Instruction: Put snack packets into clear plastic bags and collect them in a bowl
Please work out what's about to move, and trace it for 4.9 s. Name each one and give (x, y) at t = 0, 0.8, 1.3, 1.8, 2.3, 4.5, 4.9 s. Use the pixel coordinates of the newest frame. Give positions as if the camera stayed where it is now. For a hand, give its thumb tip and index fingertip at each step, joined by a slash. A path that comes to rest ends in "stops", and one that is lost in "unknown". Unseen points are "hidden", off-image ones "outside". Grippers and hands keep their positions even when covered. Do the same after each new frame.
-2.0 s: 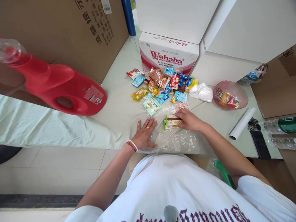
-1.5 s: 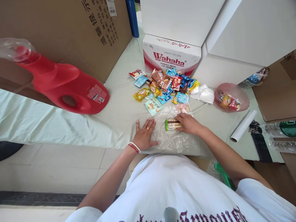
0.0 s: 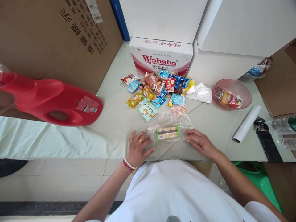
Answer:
green-edged wafer packet: (167, 133) (169, 131) (162, 131) (162, 131) (165, 130) hidden (234, 89)
clear plastic bag: (168, 129) (166, 126) (162, 131) (165, 131) (169, 130) hidden (234, 89)
left hand: (153, 147)/(152, 142) (163, 138)/(170, 130) (156, 131)/(156, 125) (153, 130)/(152, 132) (168, 141)/(170, 134) (147, 146)/(146, 141) (148, 148)/(149, 145)
right hand: (189, 140)/(185, 141) (165, 115)/(163, 111) (170, 133)/(163, 133) (170, 136)/(160, 137) (182, 128)/(182, 124) unknown

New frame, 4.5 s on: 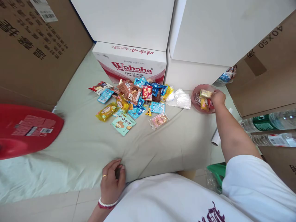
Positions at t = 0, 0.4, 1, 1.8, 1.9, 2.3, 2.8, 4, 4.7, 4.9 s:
clear plastic bag: hidden (183, 101) (170, 131) (164, 143) (167, 142) (162, 147) (159, 144) (164, 142) (170, 146) (169, 153)
left hand: (123, 167)/(121, 162) (124, 169)/(125, 166) (143, 156)/(148, 156) (153, 149)/(152, 150) (152, 149)/(151, 151) (161, 150)/(159, 149) (156, 152)/(152, 154) (150, 154)/(146, 154) (161, 146)/(159, 150) (161, 149)/(159, 152)

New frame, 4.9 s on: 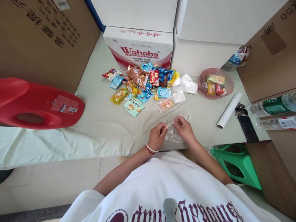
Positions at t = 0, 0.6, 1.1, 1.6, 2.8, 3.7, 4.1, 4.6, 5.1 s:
clear plastic bag: (175, 131) (166, 124) (165, 121) (166, 122) (165, 122) (165, 129) (168, 131) (162, 125) (164, 131)
left hand: (168, 126)/(166, 129) (150, 124)/(156, 127) (144, 124)/(156, 128) (143, 128)/(153, 128) (150, 135)/(147, 132) (149, 129)/(145, 133) (155, 134)/(156, 130) (147, 119)/(146, 123) (152, 124)/(151, 125)
right hand: (175, 121)/(176, 119) (180, 123)/(179, 123) (155, 134)/(154, 136) (154, 137)/(150, 136) (151, 138)/(152, 134) (182, 132)/(182, 134) (175, 136)/(173, 132) (177, 126)/(177, 127) (169, 121)/(170, 122)

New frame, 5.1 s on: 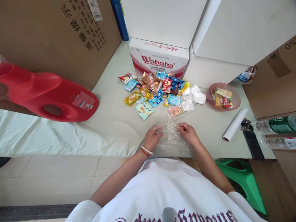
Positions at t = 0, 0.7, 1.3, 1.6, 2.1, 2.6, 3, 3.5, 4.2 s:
dark brown snack packet: hidden hidden (173, 89) (175, 89) (168, 132) (168, 131) (168, 131) (166, 137) (166, 131)
dark brown snack packet: hidden hidden hidden hidden hidden (173, 91) (178, 115) (166, 132) (166, 130)
left hand: (162, 128)/(160, 129) (157, 132)/(160, 125) (158, 131)/(156, 120) (158, 131)/(156, 120) (157, 133)/(156, 120) (157, 132)/(156, 120) (155, 132)/(156, 120) stops
right hand: (177, 127)/(178, 128) (185, 123)/(185, 125) (182, 97)/(182, 103) (176, 87)/(178, 93) (172, 129)/(176, 130) (174, 91)/(175, 94) (185, 114)/(188, 116) (170, 141)/(163, 130) (167, 135)/(165, 126)

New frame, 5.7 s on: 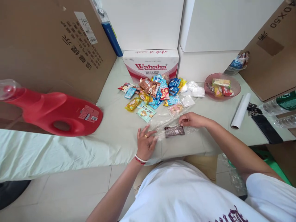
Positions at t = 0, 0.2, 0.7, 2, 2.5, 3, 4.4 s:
clear plastic bag: (170, 125) (171, 123) (170, 121) (176, 126) (170, 129) (178, 129) (170, 125)
dark brown snack packet: (174, 131) (174, 131) (176, 128) (174, 128) (171, 129) (173, 128) (170, 125)
dark brown snack packet: (174, 130) (174, 130) (176, 127) (174, 128) (171, 128) (173, 127) (170, 124)
left hand: (157, 138)/(156, 142) (152, 130)/(150, 131) (167, 136)/(176, 129) (170, 130)/(173, 130) (169, 140)/(172, 138) (165, 136)/(169, 132) (171, 137)/(177, 132)
right hand: (181, 124)/(180, 125) (188, 117)/(185, 116) (172, 112)/(171, 111) (174, 132)/(171, 131) (178, 127)/(169, 124) unknown

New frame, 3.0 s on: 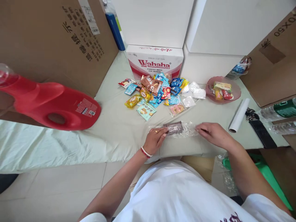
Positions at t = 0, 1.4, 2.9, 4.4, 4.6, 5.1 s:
clear plastic bag: (178, 129) (172, 124) (212, 85) (214, 86) stops
dark brown snack packet: (173, 128) (171, 125) (211, 85) (214, 86) stops
dark brown snack packet: (173, 128) (171, 124) (212, 84) (214, 86) stops
left hand: (164, 135)/(169, 131) (170, 137)/(176, 132) (143, 146)/(146, 143) (174, 128)/(172, 131) (175, 130)/(174, 133) (165, 128)/(164, 131)

